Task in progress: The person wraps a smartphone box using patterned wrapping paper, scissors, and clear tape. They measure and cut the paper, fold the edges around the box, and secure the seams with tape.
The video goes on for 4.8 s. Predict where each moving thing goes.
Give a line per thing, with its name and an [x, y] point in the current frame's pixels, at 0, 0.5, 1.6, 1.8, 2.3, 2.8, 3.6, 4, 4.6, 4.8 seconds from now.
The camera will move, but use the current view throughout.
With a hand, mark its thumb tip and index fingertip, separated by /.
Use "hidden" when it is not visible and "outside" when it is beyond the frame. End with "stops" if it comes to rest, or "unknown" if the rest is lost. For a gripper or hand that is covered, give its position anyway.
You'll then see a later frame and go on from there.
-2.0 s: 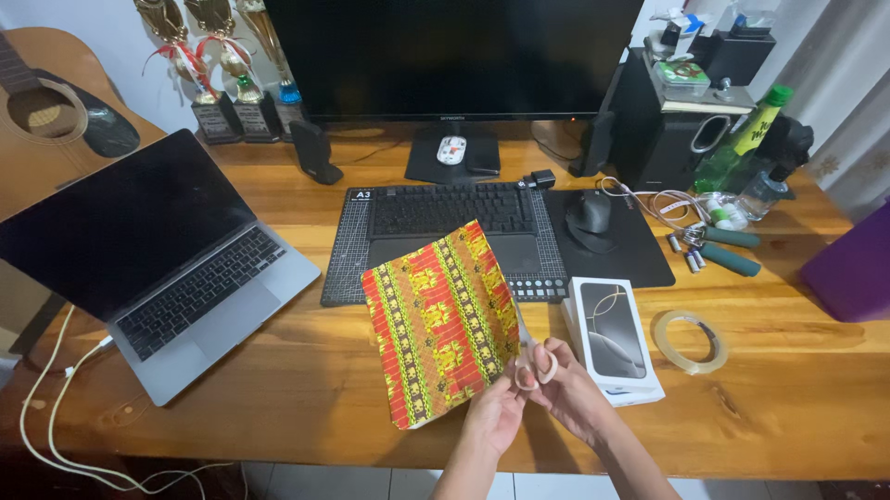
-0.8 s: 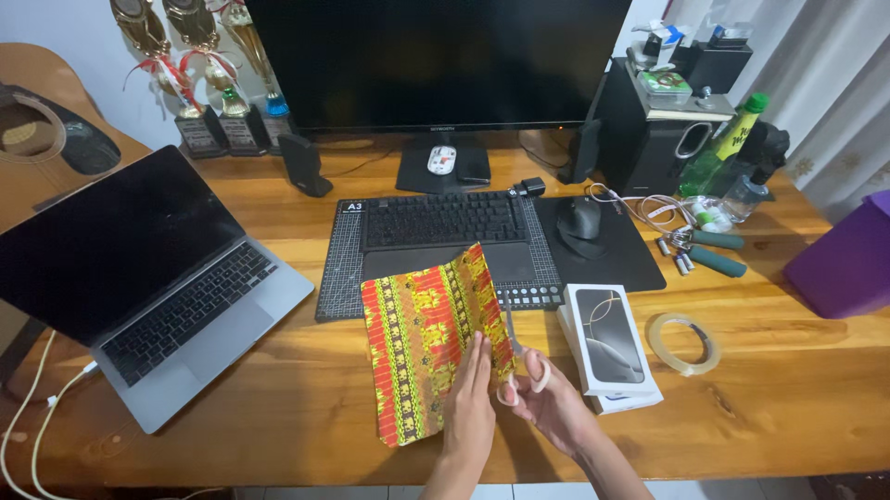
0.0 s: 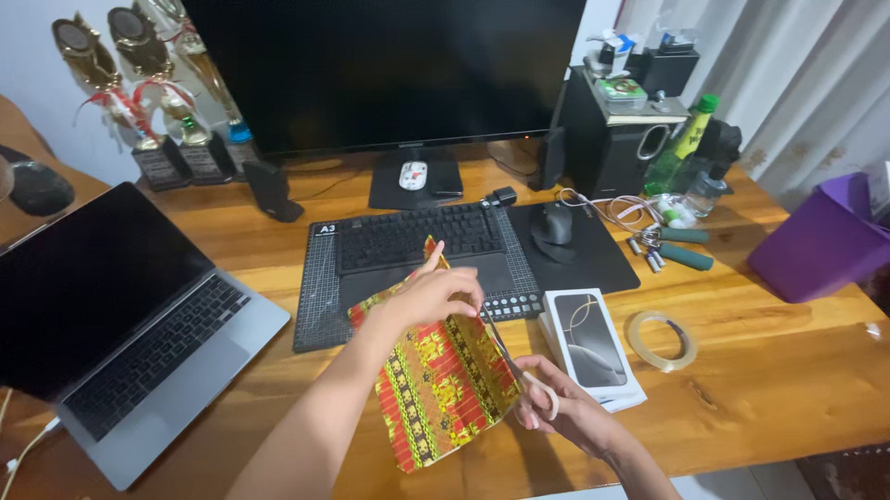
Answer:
patterned wrapping paper sheet with white back: [438, 368] [442, 372] [452, 388] [451, 387] [451, 390] [454, 398] [458, 386] [458, 393] [460, 403] [458, 405]
right hand: [534, 386]/[513, 368] [536, 387]/[513, 364] [547, 384]/[527, 364] [544, 387]/[526, 367] [546, 382]/[529, 360] stops

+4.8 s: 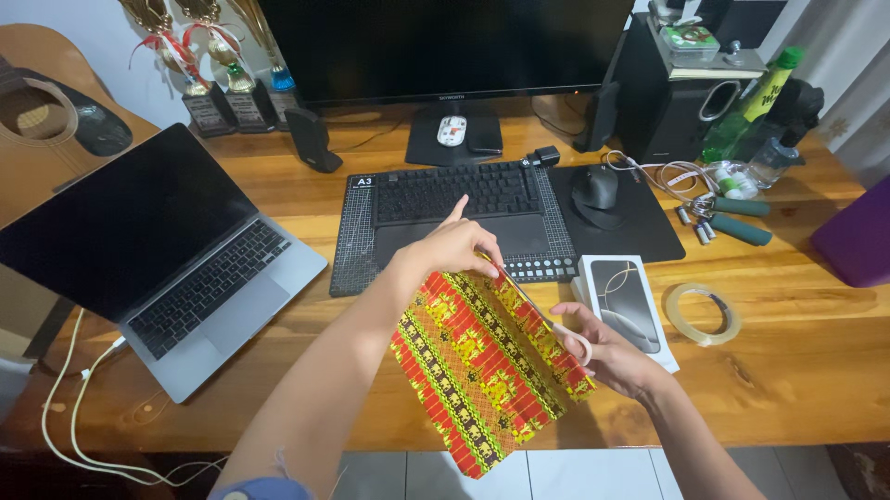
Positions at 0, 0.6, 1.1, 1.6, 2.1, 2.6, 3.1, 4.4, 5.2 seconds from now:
pink-handled scissors: [551, 325] [560, 323] [560, 323] [559, 321] [555, 315] [552, 311] [552, 307] [546, 293] [678, 310]
patterned wrapping paper sheet with white back: [484, 358] [488, 339] [490, 347] [493, 346] [497, 353] [503, 359] [508, 364] [509, 366] [467, 335]
left hand: [494, 278]/[499, 273] [482, 244]/[481, 232] [481, 246]/[477, 238] [487, 247]/[483, 237] [494, 252]/[489, 240] [499, 258]/[496, 246] [502, 263]/[500, 255] [514, 271]/[518, 256] [519, 263]/[514, 232]
right hand: [565, 338]/[554, 316] [575, 337]/[556, 312] [581, 344]/[557, 311] [574, 343]/[555, 309] [567, 330]/[554, 304] [565, 326]/[553, 300] [559, 321]/[554, 297] [554, 304]/[550, 283] [675, 324]/[683, 310]

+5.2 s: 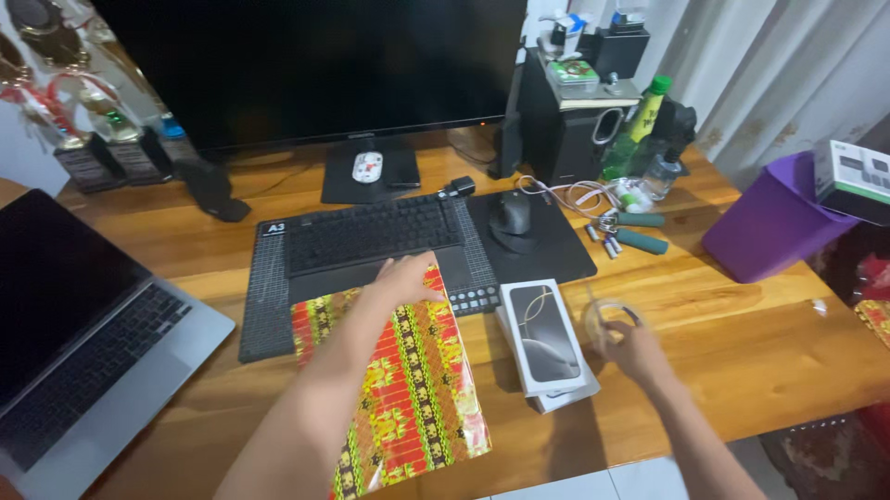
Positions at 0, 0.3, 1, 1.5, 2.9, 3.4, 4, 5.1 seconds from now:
pink-handled scissors: [601, 322] [590, 335] [578, 312] [599, 332] stops
patterned wrapping paper sheet with white back: [396, 382] [418, 377] [406, 376] [401, 379] [412, 371] [417, 375] [421, 362] [427, 364]
left hand: [441, 300]/[434, 268] [460, 296]/[450, 252] [355, 394]/[315, 387] [338, 403]/[326, 399] [411, 391]/[398, 355] [395, 389]/[385, 354] [397, 373]/[386, 345] [471, 415]/[452, 376]
right hand: [598, 338]/[604, 322] [597, 349]/[607, 341] [593, 324]/[591, 314] [453, 393]/[471, 359] [458, 411]/[476, 373] [456, 388]/[461, 352] [512, 445]/[500, 427] [524, 442]/[515, 434]

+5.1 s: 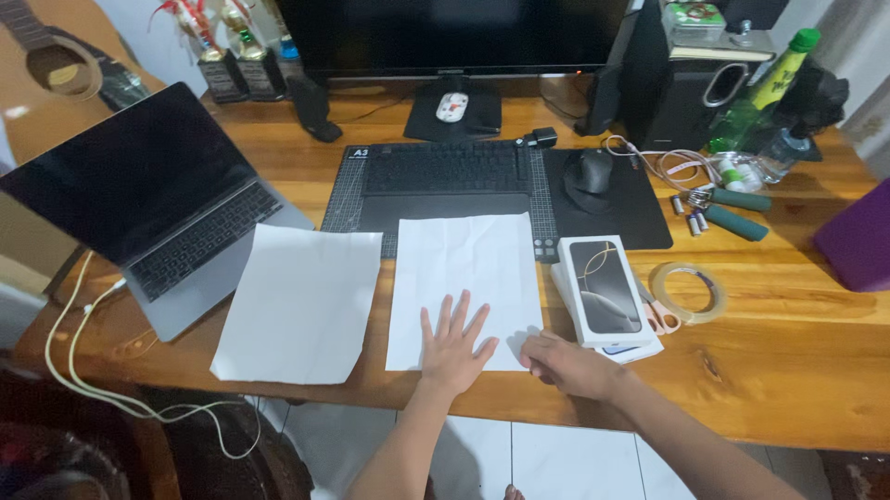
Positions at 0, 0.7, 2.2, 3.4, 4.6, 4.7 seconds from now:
white phone box with black phone picture: [604, 287] [604, 287] [582, 280] [483, 308] stops
left hand: [495, 342]/[485, 305] [499, 342]/[489, 305] [433, 351]/[427, 324] [454, 347]/[445, 317] [459, 357]/[456, 320] [459, 354]/[454, 318]
right hand: [539, 375]/[532, 365] [553, 394]/[548, 371] [579, 299]/[607, 291] [536, 351]/[545, 338] [505, 360]/[530, 329] [503, 355]/[530, 324]

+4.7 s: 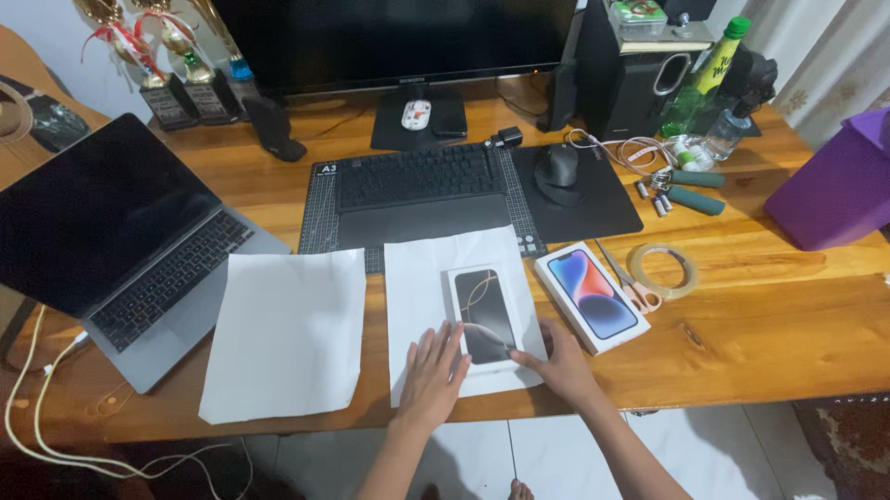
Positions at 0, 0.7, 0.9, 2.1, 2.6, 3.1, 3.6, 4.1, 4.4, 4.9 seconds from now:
patterned wrapping paper sheet with white back: [459, 314] [459, 314] [461, 318] [455, 315] [447, 315] [440, 312] [434, 308] [433, 311] [431, 308] [441, 304]
left hand: [467, 359]/[458, 323] [468, 359]/[458, 322] [470, 360]/[460, 321] [479, 362]/[468, 323] [496, 302]/[500, 275] [497, 268]/[506, 258] [496, 267]/[507, 256] [492, 265]/[506, 256] [490, 263]/[506, 254] [514, 298]/[517, 270]
right hand: [511, 355]/[532, 321] [511, 354]/[526, 324] [518, 349]/[530, 324] [515, 325]/[522, 307] [523, 341]/[524, 300] [518, 342]/[523, 298] [480, 342]/[521, 313] stops

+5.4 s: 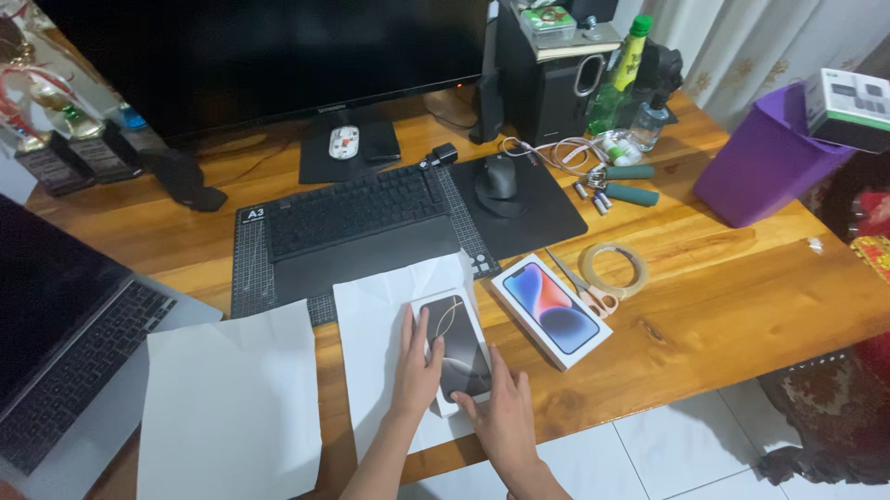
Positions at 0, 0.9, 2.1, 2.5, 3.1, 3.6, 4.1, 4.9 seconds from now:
roll of clear tape: [613, 269] [613, 269] [430, 302] [414, 312] [423, 297] [421, 307] [422, 303] [424, 298]
left hand: [439, 342]/[426, 310] [454, 340]/[472, 316] [410, 304]/[436, 295] [369, 297]/[388, 290] [405, 298]/[417, 298] [372, 288]/[392, 292] [392, 288]/[404, 292] [414, 300]/[426, 302]
right hand: [453, 400]/[493, 347] [573, 320]/[570, 313] [441, 337]/[426, 337] [424, 358]/[409, 344] [427, 327]/[416, 333] [437, 330]/[421, 334] [433, 323]/[411, 319] [439, 314]/[421, 310]

